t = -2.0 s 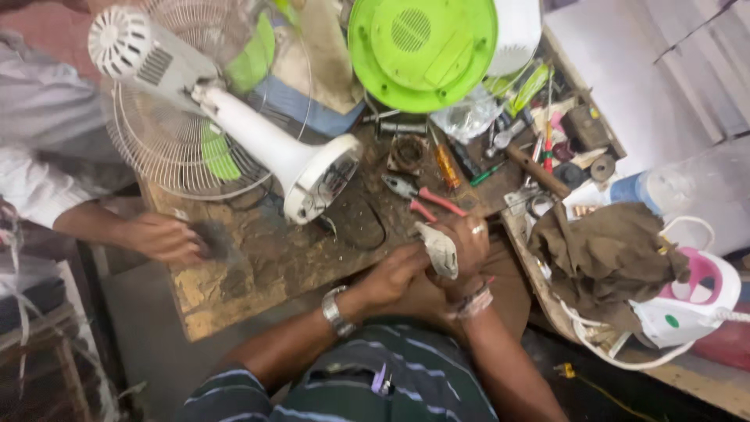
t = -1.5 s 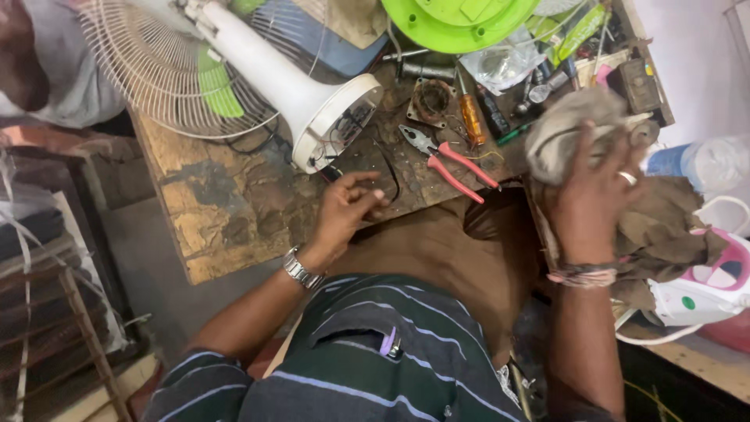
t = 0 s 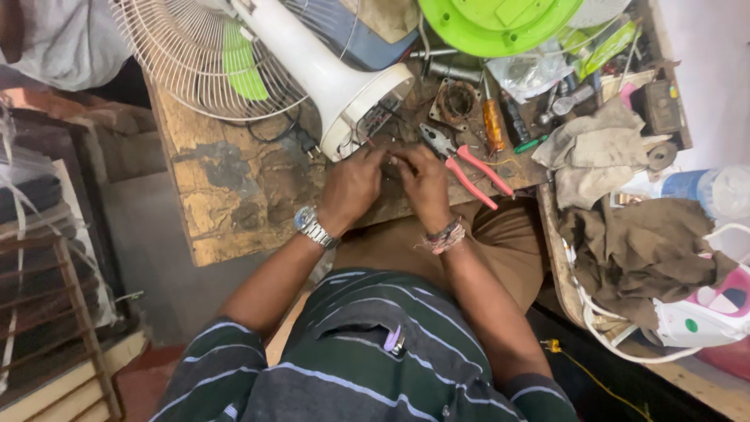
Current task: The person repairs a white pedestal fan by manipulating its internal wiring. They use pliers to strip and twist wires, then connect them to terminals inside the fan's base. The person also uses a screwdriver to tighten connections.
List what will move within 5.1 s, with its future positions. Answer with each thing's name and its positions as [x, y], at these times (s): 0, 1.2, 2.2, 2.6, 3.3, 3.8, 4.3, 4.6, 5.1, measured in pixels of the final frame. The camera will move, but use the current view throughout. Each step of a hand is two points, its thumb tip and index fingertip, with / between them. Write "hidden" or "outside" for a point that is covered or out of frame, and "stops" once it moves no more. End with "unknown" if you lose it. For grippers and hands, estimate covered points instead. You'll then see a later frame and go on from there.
thin fan wires: [384, 150] [390, 152] [392, 144] [394, 155] [392, 155] [365, 170] [389, 162] stops
left hand: [375, 165]/[383, 149] [372, 160]/[385, 147] [370, 160]/[385, 145] [372, 159]/[383, 146] [376, 158]/[387, 143] [353, 206]/[348, 192] [372, 169]/[379, 153] stops
right hand: [396, 163]/[393, 152] [399, 168]/[403, 163] [396, 168]/[397, 155] [396, 162]/[404, 172] [397, 155]/[402, 158] [372, 177]/[379, 174] [399, 167]/[410, 166] [406, 179]/[413, 167] [401, 175]/[406, 173]

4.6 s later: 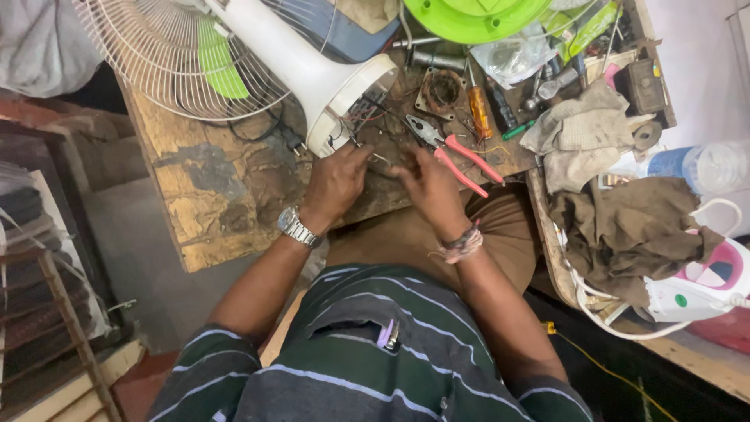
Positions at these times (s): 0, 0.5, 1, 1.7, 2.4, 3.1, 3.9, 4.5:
left hand: [366, 160]/[371, 149] [365, 159]/[371, 148] [364, 160]/[372, 149] [365, 159]/[373, 146] [362, 159]/[371, 147] [368, 160]/[368, 157] [355, 165]/[358, 161] [364, 157]/[369, 141]
right hand: [395, 172]/[402, 159] [391, 168]/[395, 165] [394, 162]/[391, 174] [394, 169]/[399, 153] [396, 167]/[393, 157] [393, 161]/[397, 147] [381, 170]/[378, 154] [444, 176]/[457, 149]

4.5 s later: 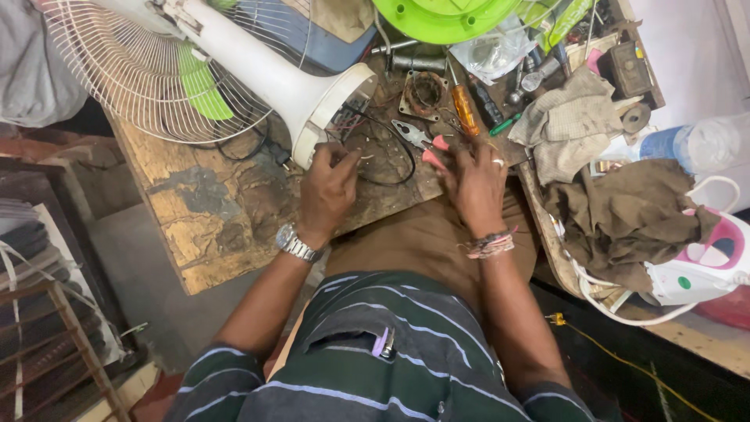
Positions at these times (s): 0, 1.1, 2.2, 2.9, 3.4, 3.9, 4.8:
red-handled pliers: [436, 149] [405, 173] [392, 164] [416, 175] [430, 149] [436, 164] [436, 164]
thin fan wires: [367, 158] [380, 124] [370, 128] [377, 136] [380, 144] stops
left hand: [355, 166]/[358, 149] [377, 134]/[377, 125] [370, 141]/[368, 139] [370, 144]/[368, 137] [373, 153]/[372, 145] stops
right hand: [438, 176]/[449, 148] [402, 208]/[397, 172] [409, 191]/[402, 163] [425, 207]/[410, 185] [430, 170]/[431, 144] [390, 144]/[395, 147] [393, 134]/[391, 153]

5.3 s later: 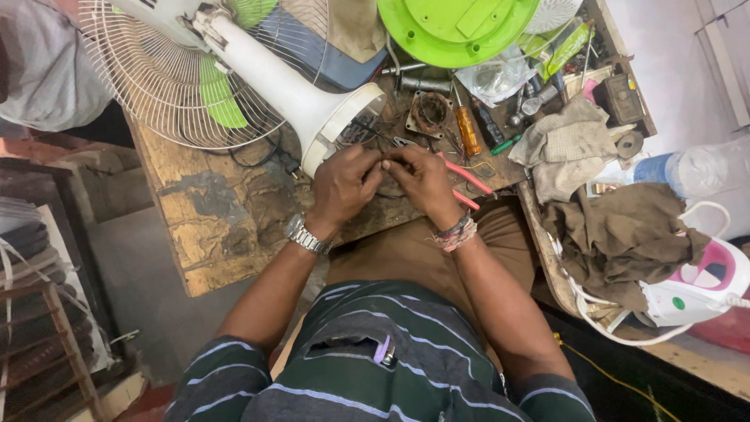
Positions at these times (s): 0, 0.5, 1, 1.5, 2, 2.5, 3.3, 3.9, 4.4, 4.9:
thin fan wires: [384, 158] [381, 161] [376, 163] [379, 160] [381, 167] [367, 170] [362, 163] [355, 169] [362, 169] [362, 161]
left hand: [381, 166]/[378, 161] [374, 165]/[370, 160] [364, 170]/[371, 157] [366, 171]/[375, 156] [366, 171]/[377, 159] [359, 183]/[357, 169] [362, 176]/[293, 154] [349, 172]/[294, 149] [354, 177]/[304, 149] [357, 177]/[311, 148]
right hand: [387, 166]/[388, 154] [430, 144]/[433, 136] [385, 170]/[385, 162] [391, 179]/[394, 155] [391, 163]/[398, 180] [372, 182]/[368, 163] [371, 170]/[368, 159] [361, 166]/[362, 160] [368, 168]/[367, 153] [370, 160]/[369, 126]

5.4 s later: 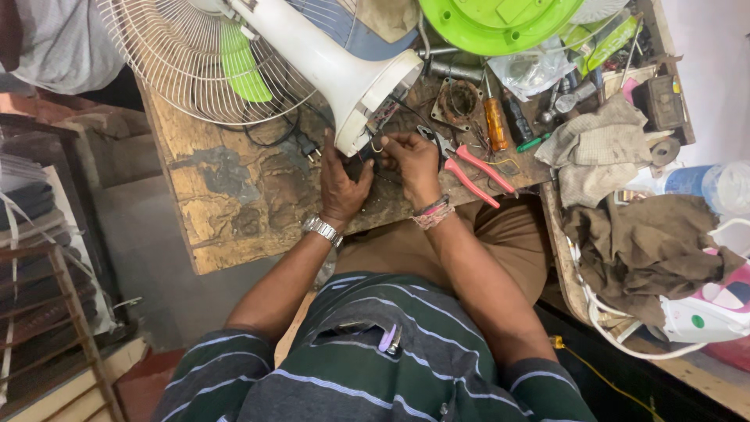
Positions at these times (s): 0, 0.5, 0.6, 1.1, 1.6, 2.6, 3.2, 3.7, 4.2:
right hand: [384, 140]/[387, 138] [382, 137]/[385, 135] [382, 137]/[384, 136] [384, 135]/[385, 135] [384, 135]/[386, 135] [387, 133]/[403, 131] [387, 133]/[402, 131] [396, 138]/[377, 116] [391, 132]/[382, 125]

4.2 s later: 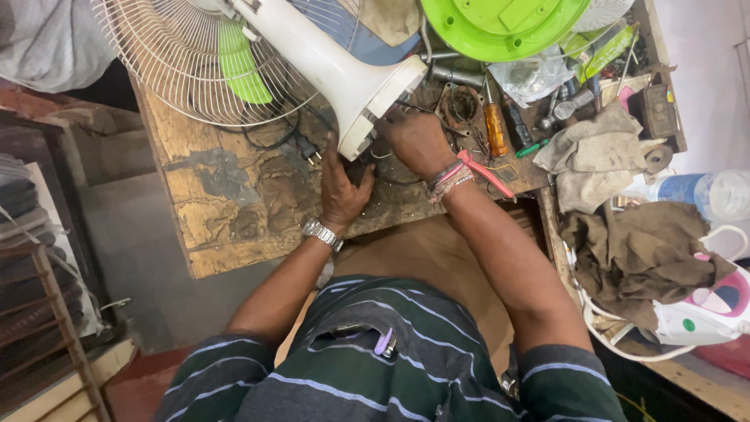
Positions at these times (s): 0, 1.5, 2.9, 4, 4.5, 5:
right hand: [389, 135]/[380, 127] [388, 145]/[390, 142] [388, 142]/[389, 139] [385, 133]/[387, 131] [386, 135]/[387, 133] [383, 133]/[388, 127]

